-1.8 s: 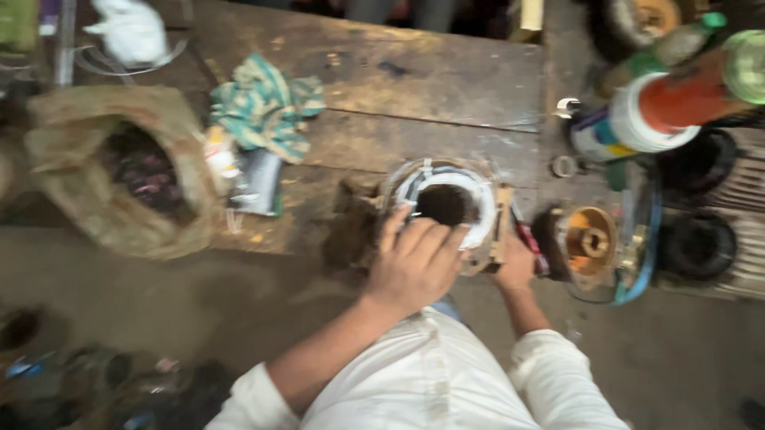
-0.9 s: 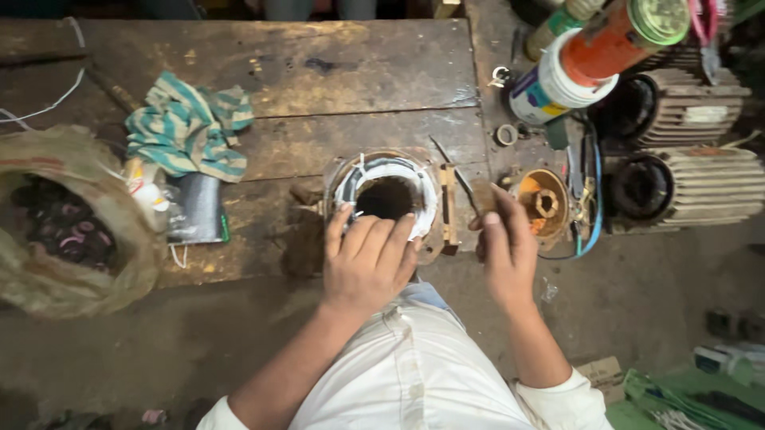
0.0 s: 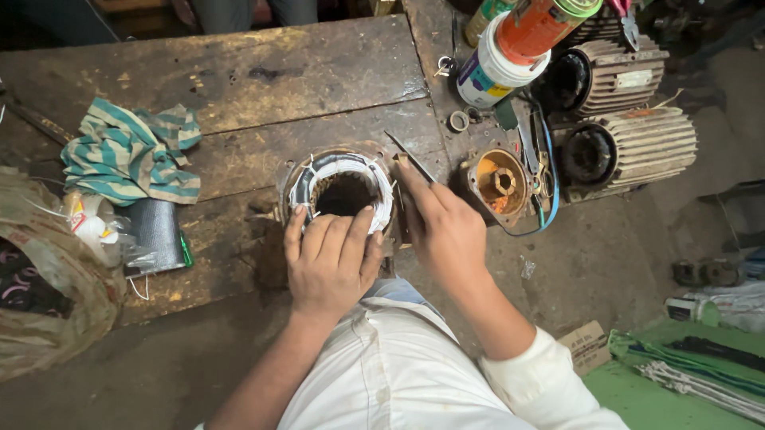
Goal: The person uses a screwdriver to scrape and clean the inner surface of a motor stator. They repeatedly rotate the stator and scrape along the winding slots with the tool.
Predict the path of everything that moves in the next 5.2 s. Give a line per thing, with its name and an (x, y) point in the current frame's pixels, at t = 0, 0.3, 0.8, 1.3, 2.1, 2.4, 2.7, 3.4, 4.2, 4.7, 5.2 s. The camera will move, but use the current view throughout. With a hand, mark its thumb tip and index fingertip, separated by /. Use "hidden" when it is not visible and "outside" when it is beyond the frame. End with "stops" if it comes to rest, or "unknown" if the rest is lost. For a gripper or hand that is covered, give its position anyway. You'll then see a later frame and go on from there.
small piece of sandpaper: (403, 165) (402, 169) (401, 183) (400, 185) (407, 189) (406, 187) (396, 163) (407, 164) (410, 149) (399, 149) (419, 182)
left hand: (375, 233)/(367, 211) (374, 234)/(368, 209) (374, 235)/(367, 211) (373, 235)/(367, 210) (371, 235)/(367, 210) (373, 236)/(368, 211) (373, 232)/(369, 209) (380, 225)/(373, 205) (383, 220)/(377, 205) stops
right hand: (407, 201)/(404, 161) (408, 202)/(410, 164) (411, 203)/(412, 180) (407, 201)/(410, 175) (409, 218)/(413, 182) (412, 212)/(413, 179) (410, 190)/(410, 162) (424, 184)/(425, 171) (412, 151)/(411, 140) (411, 150)/(406, 141) (430, 186)/(424, 176)

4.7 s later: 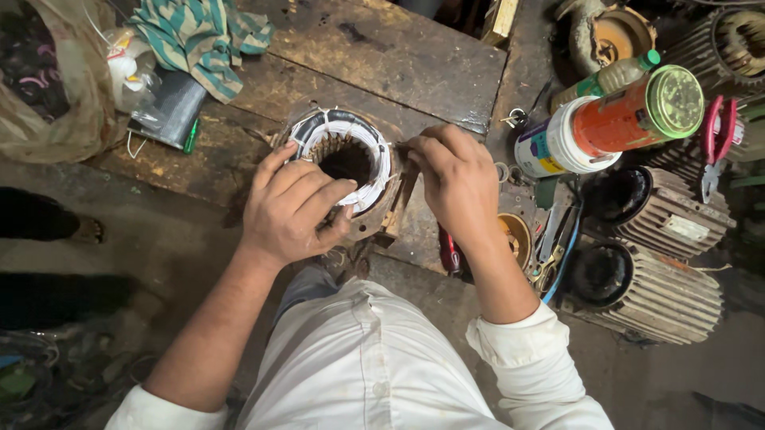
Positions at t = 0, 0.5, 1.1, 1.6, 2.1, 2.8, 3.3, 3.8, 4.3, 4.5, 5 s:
small piece of sandpaper: (403, 148) (403, 190) hidden hidden hidden hidden hidden hidden hidden hidden hidden
left hand: (349, 201)/(349, 185) (347, 203)/(348, 184) (346, 200)/(346, 183) (268, 272)/(264, 256) (231, 321)/(225, 317) (220, 282)/(212, 282) (211, 271)/(208, 273) (206, 276)/(204, 274) (203, 281)/(203, 273) (208, 279)/(205, 274) (203, 283)/(205, 279)
right hand: (413, 156)/(413, 145) (412, 200)/(410, 187) (409, 214)/(401, 196) (452, 297)/(454, 291) (414, 329)/(424, 326) (397, 340)/(408, 338) (380, 329)/(393, 340) (374, 346)/(385, 347) (374, 325)/(386, 338) (376, 325)/(388, 338) (369, 352)/(385, 352)

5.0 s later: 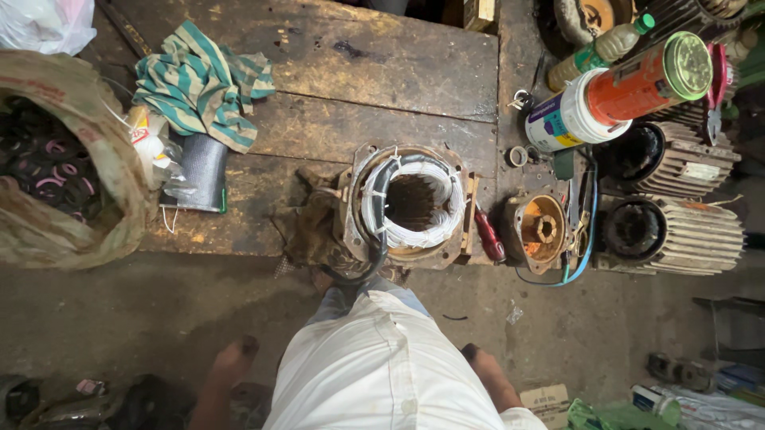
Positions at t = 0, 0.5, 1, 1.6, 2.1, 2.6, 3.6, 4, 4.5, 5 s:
small piece of sandpaper: hidden hidden (459, 281) (437, 271) (438, 274) (452, 270) (449, 265) (452, 268) (451, 268) (448, 273)
left hand: (272, 330)/(269, 325) (275, 327)/(266, 322) (275, 331)/(269, 326) (307, 304)/(302, 295) (396, 197)/(381, 152) (394, 191)/(382, 153) (394, 191)/(385, 158) stops
right hand: (443, 351)/(454, 346) (442, 330)/(448, 327) (469, 304)/(464, 286) (449, 298)/(449, 278) (448, 299)/(445, 279) (455, 296)/(453, 272) (453, 296)/(453, 271) (457, 296)/(457, 270) (455, 296)/(457, 272) (451, 298)/(451, 275)

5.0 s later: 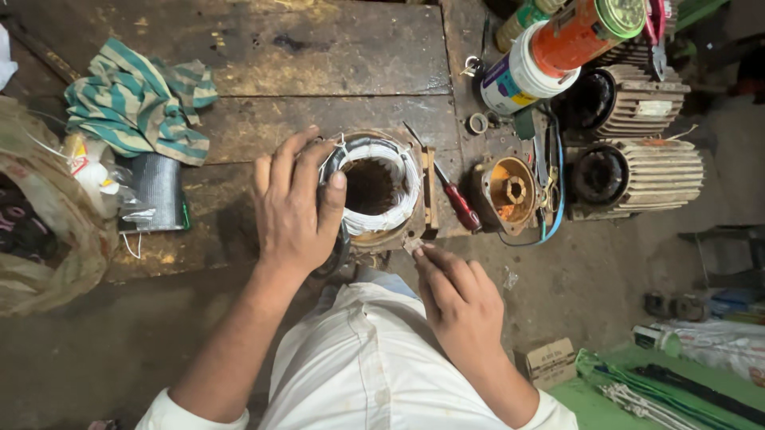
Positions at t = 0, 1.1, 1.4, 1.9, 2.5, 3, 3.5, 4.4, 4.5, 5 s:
small piece of sandpaper: (414, 245) (406, 244) (403, 243) (408, 247) (411, 239) (412, 235) (416, 235) (435, 228) (433, 215) (431, 214)
right hand: (421, 269)/(415, 246) (415, 275)/(409, 250) (413, 272)/(407, 247) (416, 273)/(410, 249) (424, 271)/(416, 246) (427, 265)/(418, 241) (436, 263)/(426, 238) (444, 247)/(438, 224) stops

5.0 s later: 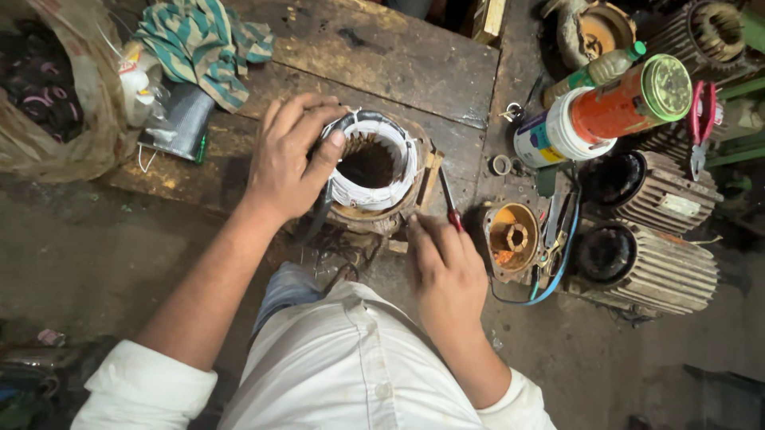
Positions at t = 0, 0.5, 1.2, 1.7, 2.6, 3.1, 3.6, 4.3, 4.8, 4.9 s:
small piece of sandpaper: (410, 214) (412, 214) (417, 225) (396, 236) (416, 216) (416, 210) (419, 218) (414, 226) stops
right hand: (414, 254)/(414, 222) (416, 253)/(415, 225) (417, 252)/(416, 223) (403, 253)/(403, 227) (410, 259)/(413, 234) (413, 249)/(417, 222) (422, 240)/(424, 212) (414, 253)/(418, 221) (407, 247)/(414, 215) (405, 247)/(412, 216)

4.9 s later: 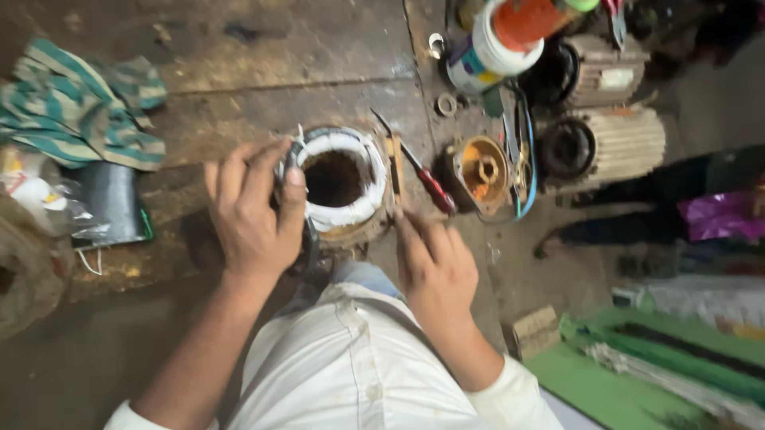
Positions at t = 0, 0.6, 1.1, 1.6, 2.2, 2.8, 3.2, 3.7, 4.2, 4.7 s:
small piece of sandpaper: (397, 211) (398, 200) (400, 209) (397, 217) (397, 215) (394, 213) (396, 193) (397, 208) (395, 177) (390, 220)
right hand: (402, 236)/(397, 206) (403, 239)/(402, 210) (402, 236)/(400, 205) (403, 241)/(401, 206) (402, 238)/(400, 206) (401, 240)/(400, 204) (401, 240)/(401, 206) (403, 235)/(400, 201) (402, 229)/(399, 185) (393, 251)/(395, 220)

